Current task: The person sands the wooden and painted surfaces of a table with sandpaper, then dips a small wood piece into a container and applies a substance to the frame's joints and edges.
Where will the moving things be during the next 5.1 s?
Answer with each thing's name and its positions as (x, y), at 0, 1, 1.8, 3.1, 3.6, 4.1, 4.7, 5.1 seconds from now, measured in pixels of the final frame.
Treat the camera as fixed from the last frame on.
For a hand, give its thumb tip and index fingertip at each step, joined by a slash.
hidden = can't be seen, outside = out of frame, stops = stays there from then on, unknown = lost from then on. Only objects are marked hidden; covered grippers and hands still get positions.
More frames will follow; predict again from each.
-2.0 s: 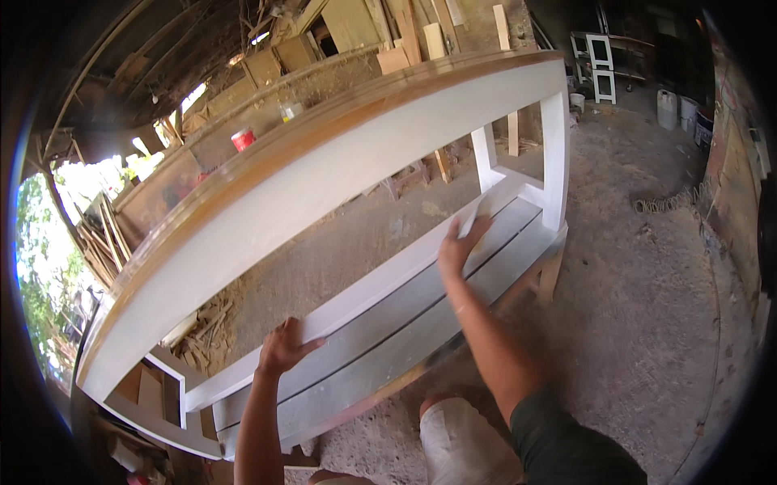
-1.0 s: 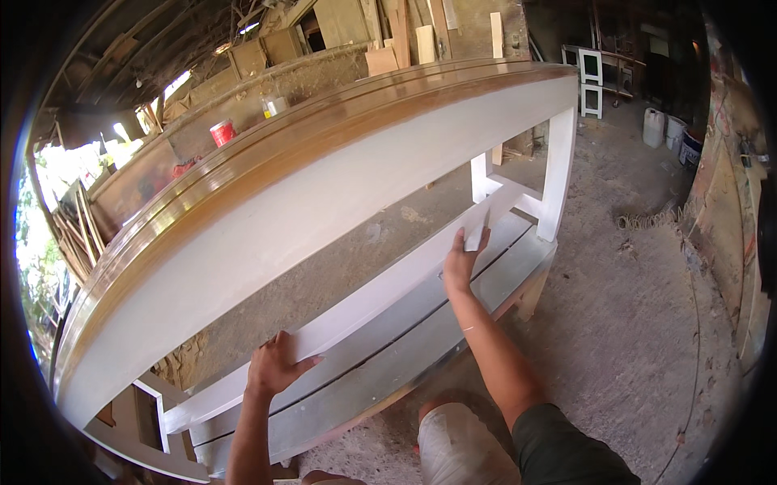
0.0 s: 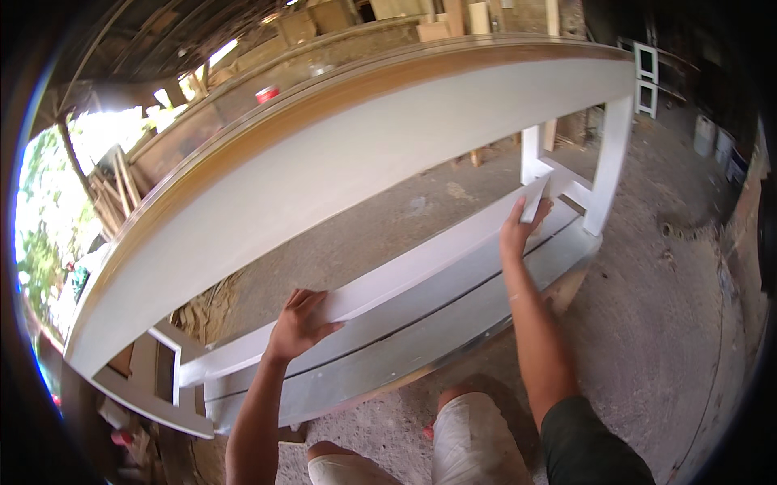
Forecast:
gray sandpaper sheet: (533, 200) (534, 164) (355, 267) (180, 366) (175, 366) (167, 364) (191, 348) (179, 360)
left hand: (332, 321)/(323, 295) (303, 351)/(272, 322) (309, 347)/(264, 296) (137, 374)/(135, 374) (140, 384)/(137, 387) stops
right hand: (514, 200)/(544, 203) (516, 186)/(530, 176) (377, 264)/(388, 258) (210, 347)/(223, 333) (208, 353)/(224, 332) (255, 330)/(263, 327) (220, 346)/(205, 315) (206, 362)/(215, 348)

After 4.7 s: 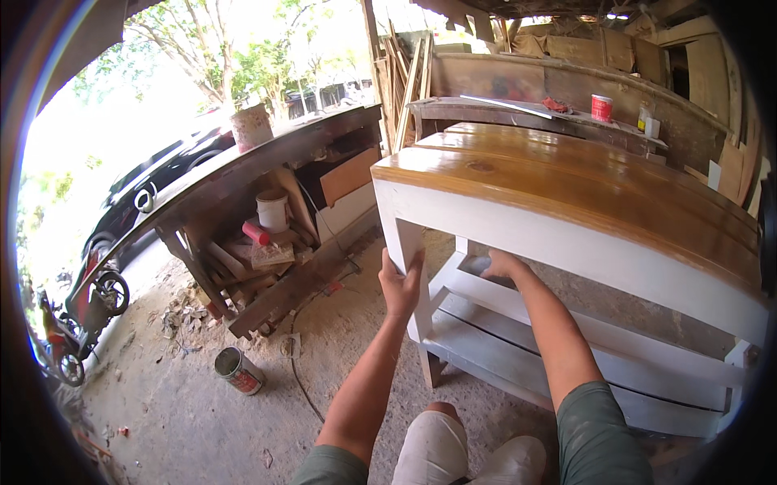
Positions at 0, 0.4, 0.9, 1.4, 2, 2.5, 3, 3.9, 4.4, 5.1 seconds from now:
gray sandpaper sheet: (478, 263) (471, 267) (589, 311) (599, 312) (705, 349) hidden hidden hidden hidden hidden
left hand: (417, 251)/(405, 250) (409, 253)/(396, 254) (410, 251)/(399, 246) (400, 251)/(388, 240) (399, 267)/(391, 254) (463, 291)/(466, 265) (647, 271)/(696, 218) (641, 267)/(687, 222) (642, 267)/(686, 222) (640, 268)/(679, 221)
right hand: (479, 276)/(485, 242) (468, 281)/(475, 274) (595, 320)/(601, 318) (585, 317)/(586, 313) (692, 352)/(692, 359) unknown

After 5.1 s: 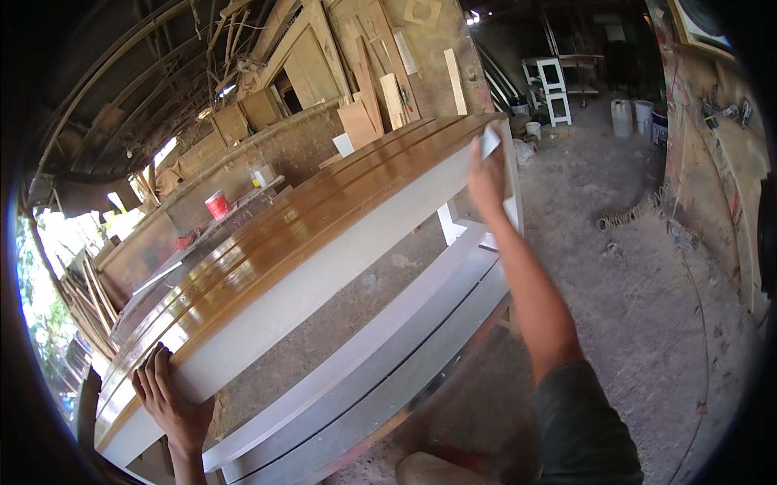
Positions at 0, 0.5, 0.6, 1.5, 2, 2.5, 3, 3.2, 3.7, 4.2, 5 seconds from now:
gray sandpaper sheet: (489, 142) (509, 123) (459, 160) (461, 165) (272, 314) (220, 367) (154, 404) (123, 439) (128, 426) (143, 420) (195, 475)
left hand: (195, 386)/(160, 350) (198, 385)/(162, 347) (194, 388)/(158, 351) (204, 388)/(172, 347) (180, 437)/(138, 421) (153, 466)/(122, 465) (173, 465)/(165, 454) (168, 465)/(159, 453) (170, 467)/(163, 458) (169, 465)/(163, 456) outside
right hand: (474, 136)/(487, 132) (488, 126)/(497, 119) (456, 153)/(474, 131) (439, 177)/(453, 144) (253, 362)/(234, 306) (240, 402)/(194, 399) (189, 436)/(143, 425) (149, 467)/(117, 455) (151, 446)/(123, 441) (170, 440)/(138, 434) outside

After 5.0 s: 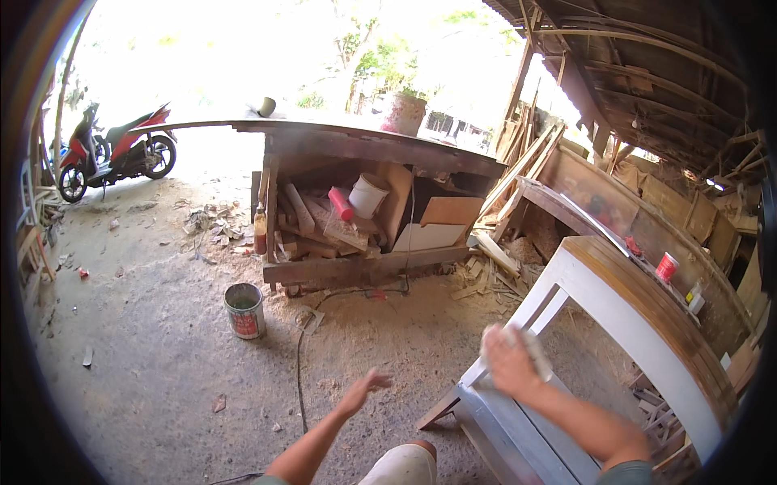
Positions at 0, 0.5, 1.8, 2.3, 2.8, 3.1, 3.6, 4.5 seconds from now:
gray sandpaper sheet: (522, 352) (415, 436) (695, 448) hidden (656, 409) (613, 345) (509, 230) (331, 113)
left hand: (371, 371)/(391, 378) (321, 442)/(336, 444) (524, 318)/(513, 311) (520, 318)/(510, 308) (429, 418)/(421, 412) outside (485, 189)/(487, 224) (327, 108)/(327, 117)
right hand: (503, 357)/(497, 331) (418, 449)/(429, 443) unknown

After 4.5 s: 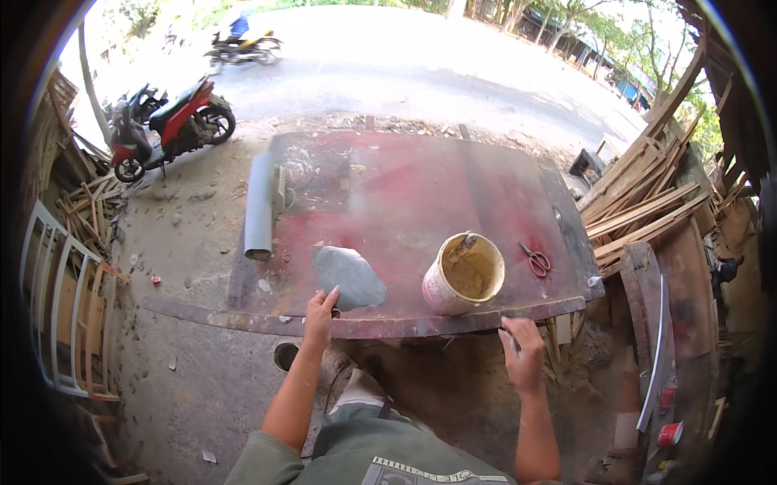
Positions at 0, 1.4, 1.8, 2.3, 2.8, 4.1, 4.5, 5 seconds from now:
putty knife: (461, 249) (468, 283) hidden hidden hidden (502, 264) (520, 290) (494, 323)
left hand: (334, 292)/(339, 293) (455, 290)/(433, 279) (456, 291)/(435, 279) (458, 290)/(436, 277) (458, 290)/(436, 277) (455, 291)/(434, 277) (450, 285)/(432, 271) (449, 329)/(431, 328)
right hand: (501, 335)/(503, 323) (482, 282)/(483, 282) (483, 291)/(486, 289) (482, 289)/(486, 287) (484, 291)/(487, 289) (524, 266)/(510, 259) (541, 295)/(521, 295) (510, 332)/(488, 321)

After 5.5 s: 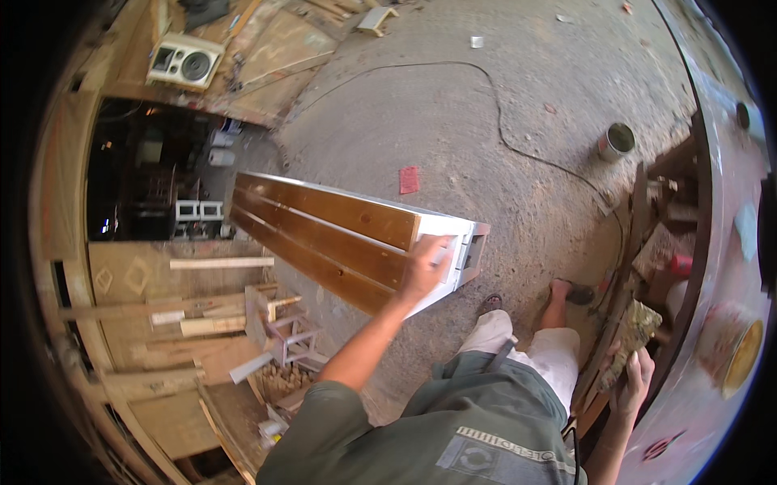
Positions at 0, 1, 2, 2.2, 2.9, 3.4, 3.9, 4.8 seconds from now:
putty knife: (629, 342) (449, 247) (460, 242) (448, 237) (456, 240) (446, 237) (441, 242) (499, 308)
left hand: (454, 255)/(452, 240) (404, 247)/(399, 206) (407, 249)/(394, 207) (407, 248)/(393, 206) (406, 248)/(392, 206) (407, 248)/(391, 205) stops
right hand: (635, 352)/(618, 349) (450, 265)/(452, 243) (465, 256)/(453, 235) (457, 251)/(443, 232) (461, 253)/(452, 233) (447, 258)/(445, 234) (444, 263)/(442, 240) (501, 321)/(500, 301)

